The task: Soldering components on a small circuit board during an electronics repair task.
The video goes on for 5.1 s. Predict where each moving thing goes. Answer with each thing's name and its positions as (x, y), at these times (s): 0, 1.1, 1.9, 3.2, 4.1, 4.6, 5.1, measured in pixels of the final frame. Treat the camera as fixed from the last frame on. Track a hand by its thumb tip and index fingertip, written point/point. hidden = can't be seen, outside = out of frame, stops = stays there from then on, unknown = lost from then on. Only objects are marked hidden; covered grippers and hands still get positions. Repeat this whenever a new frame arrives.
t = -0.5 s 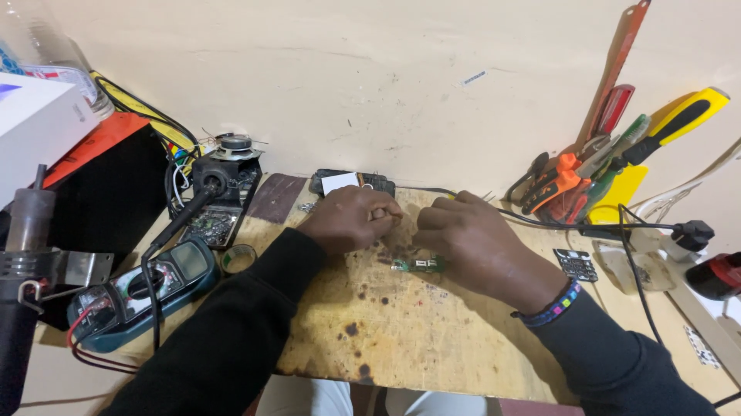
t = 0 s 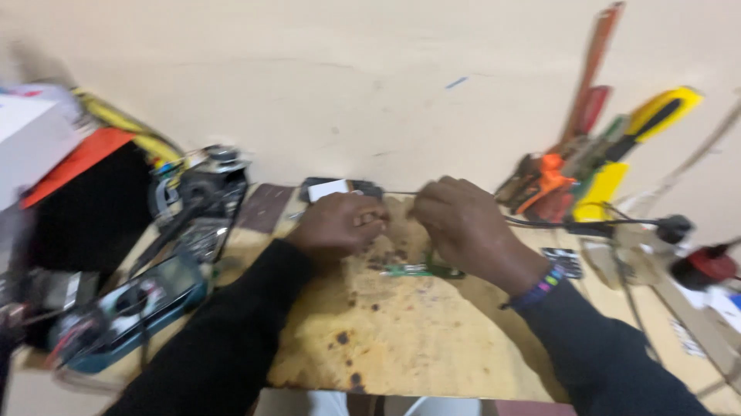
small translucent flux container: (617, 263) hidden (393, 179) (394, 165) (407, 170) stops
thin metal tweezers: hidden (446, 167) (441, 148) (463, 180) (426, 205) (436, 199) (435, 198)
left hand: (385, 223)/(388, 214) (641, 279)/(633, 269) (392, 200)/(396, 157) (406, 189)/(377, 144) (407, 200)/(392, 165) (407, 206)/(385, 176) (414, 199)/(383, 173)
right hand: (423, 220)/(415, 223) (457, 182)/(452, 168) (454, 159)/(449, 148) (446, 176)/(447, 155) (402, 193)/(400, 185) (416, 186)/(409, 178) (408, 190)/(406, 181)

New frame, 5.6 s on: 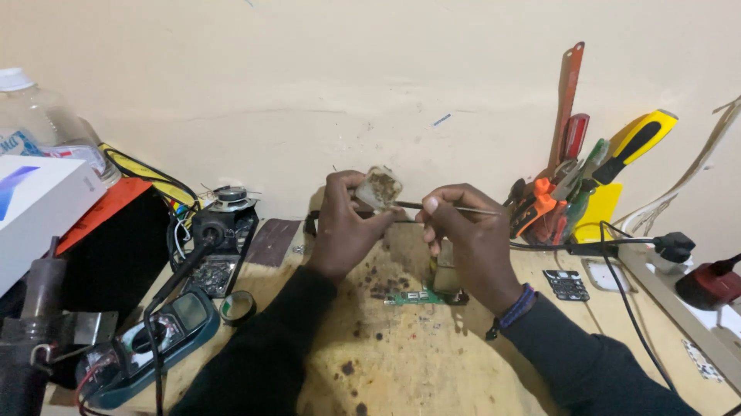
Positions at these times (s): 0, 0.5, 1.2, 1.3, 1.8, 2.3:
small translucent flux container: (379, 188) (363, 179) (369, 183) (370, 184) (371, 184) (527, 200)
thin metal tweezers: (452, 208) (430, 262) (434, 269) (434, 270) (434, 269) hidden
left hand: (397, 208)/(358, 181) (379, 196)/(343, 168) (383, 202)/(351, 173) (383, 202)/(351, 172) (383, 204)/(352, 174) (532, 238)/(523, 179)
right hand: (429, 201)/(423, 203) (415, 280)/(407, 271) (424, 284)/(410, 283) (424, 285)/(410, 283) (421, 285)/(410, 284) (482, 216)/(460, 213)

